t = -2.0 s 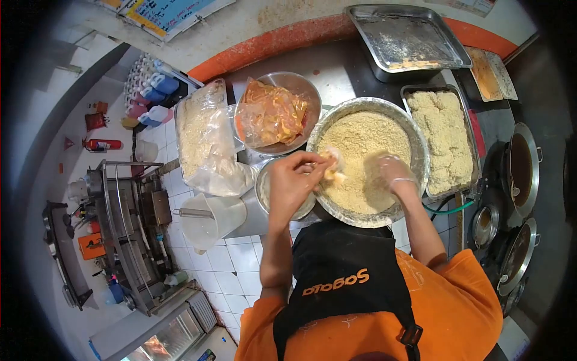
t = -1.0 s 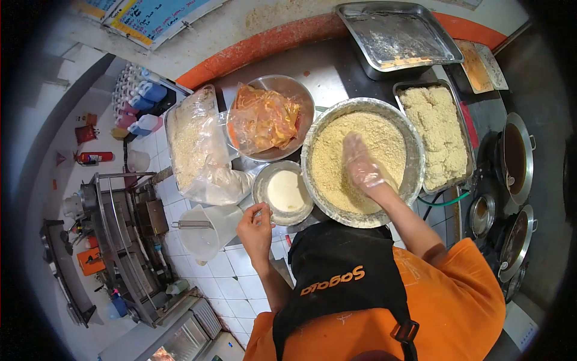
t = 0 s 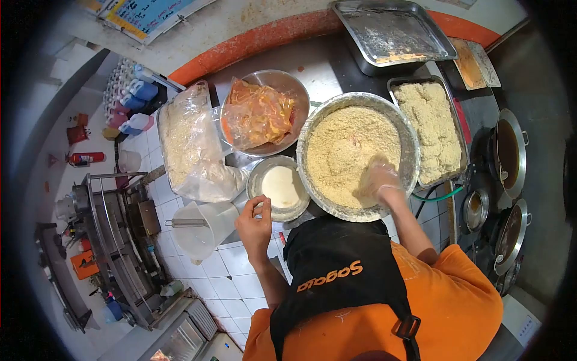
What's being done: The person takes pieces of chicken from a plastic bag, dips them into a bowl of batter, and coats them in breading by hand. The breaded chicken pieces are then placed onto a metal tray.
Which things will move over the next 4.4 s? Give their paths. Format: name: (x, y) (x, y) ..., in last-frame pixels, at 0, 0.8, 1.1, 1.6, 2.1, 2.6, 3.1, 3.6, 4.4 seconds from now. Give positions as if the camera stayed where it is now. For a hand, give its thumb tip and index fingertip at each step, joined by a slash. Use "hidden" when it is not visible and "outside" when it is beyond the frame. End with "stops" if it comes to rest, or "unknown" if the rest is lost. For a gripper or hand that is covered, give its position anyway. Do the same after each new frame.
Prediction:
chicken piece: (353, 145) hidden hidden (363, 145) (397, 108) (439, 96) hidden hidden hidden
left hand: (267, 201)/(263, 200) (270, 186)/(265, 184) (240, 145)/(237, 142) (248, 121)/(244, 117) (247, 137)/(244, 137) (251, 136)/(247, 133) (241, 128)/(238, 122) (224, 119)/(224, 113) (248, 123)/(234, 104)
right hand: (360, 180)/(369, 159) (359, 162)/(358, 140) (365, 149)/(364, 133) (357, 140)/(358, 135) (411, 101)/(405, 105) (436, 93)/(438, 93) (448, 101)/(449, 98) (323, 115)/(319, 101) (241, 115)/(238, 115)

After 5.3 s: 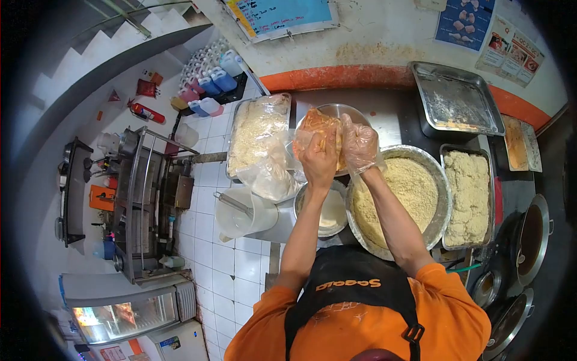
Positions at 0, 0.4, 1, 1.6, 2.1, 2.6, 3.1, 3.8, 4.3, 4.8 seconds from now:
chicken piece: (337, 153) (337, 173) (320, 193) (325, 209) (323, 208) (328, 204) (386, 193) (392, 191) (396, 190) hidden
left hand: (332, 132)/(327, 130) (331, 150)/(327, 159) (324, 197)/(319, 187) (325, 211)/(325, 205) (320, 206)/(316, 203) (324, 203)/(319, 198) (358, 196)/(354, 192) (310, 205)/(307, 205) (303, 209)/(300, 211) (305, 208)/(301, 208)
right hand: (343, 121)/(344, 135) (346, 140)/(348, 155) (396, 176)/(391, 174) (407, 191)/(403, 190) (379, 206)/(379, 181) (382, 215)/(381, 200) (403, 210)/(408, 204) (388, 200)/(388, 183) (392, 195)/(400, 184) (394, 228)/(405, 215)

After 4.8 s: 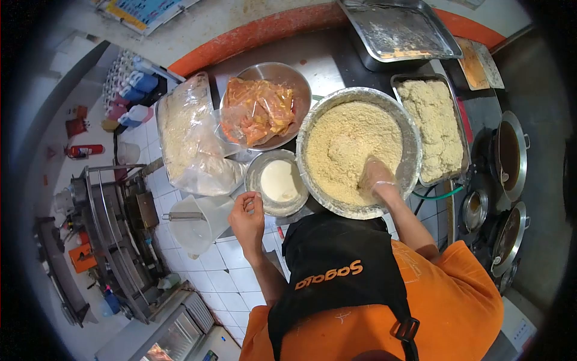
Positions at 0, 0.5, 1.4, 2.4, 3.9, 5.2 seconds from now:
chicken piece: hidden hidden hidden (235, 132) (267, 179) (313, 160)
left hand: (257, 195)/(254, 196) (260, 193)/(257, 193) (251, 141)/(245, 133) (227, 142)/(221, 135) (265, 177)/(262, 176) (312, 158)/(302, 151)
right hand: (362, 180)/(370, 161) (358, 162)/(362, 154) (354, 136)/(360, 127) (440, 134)/(453, 129) (350, 141)/(350, 124) (366, 171)/(361, 156)

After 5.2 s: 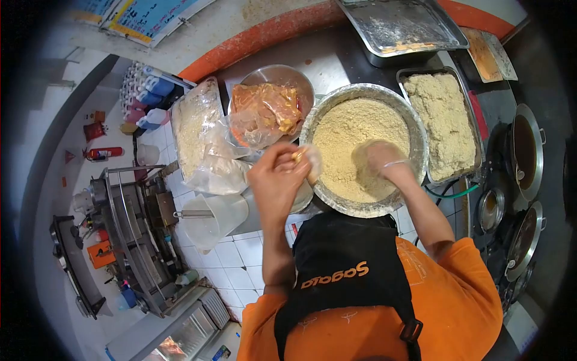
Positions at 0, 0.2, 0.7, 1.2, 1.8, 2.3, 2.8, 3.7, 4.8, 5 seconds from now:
chicken piece: (309, 161) (344, 145) hidden hidden (341, 144) hidden hidden (387, 117) hidden hidden
left hand: (307, 158)/(298, 152) (316, 155)/(308, 152) (280, 181)/(276, 183) (269, 190)/(267, 191) (271, 190)/(268, 191) (273, 189)/(269, 190) (275, 189)/(272, 189) (274, 192)/(271, 192) (250, 187)/(248, 186) (252, 192)/(251, 193)
right hand: (371, 170)/(367, 155) (382, 156)/(387, 140) (358, 165)/(366, 160) (358, 145)/(363, 136) (351, 152)/(355, 133) (361, 172)/(369, 159) (357, 149)/(355, 126) (404, 111)/(405, 111) (470, 159)/(475, 156) (449, 183)/(455, 184)

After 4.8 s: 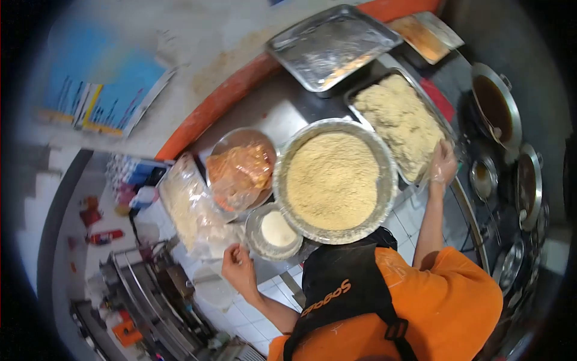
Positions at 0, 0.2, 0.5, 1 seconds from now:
left hand: (243, 245)/(241, 245) (247, 249)/(247, 250) (248, 246)/(247, 247) (257, 245)/(255, 246)
right hand: (437, 147)/(441, 142) (427, 177)/(434, 174) (433, 169)/(433, 169) (459, 124)/(459, 116)

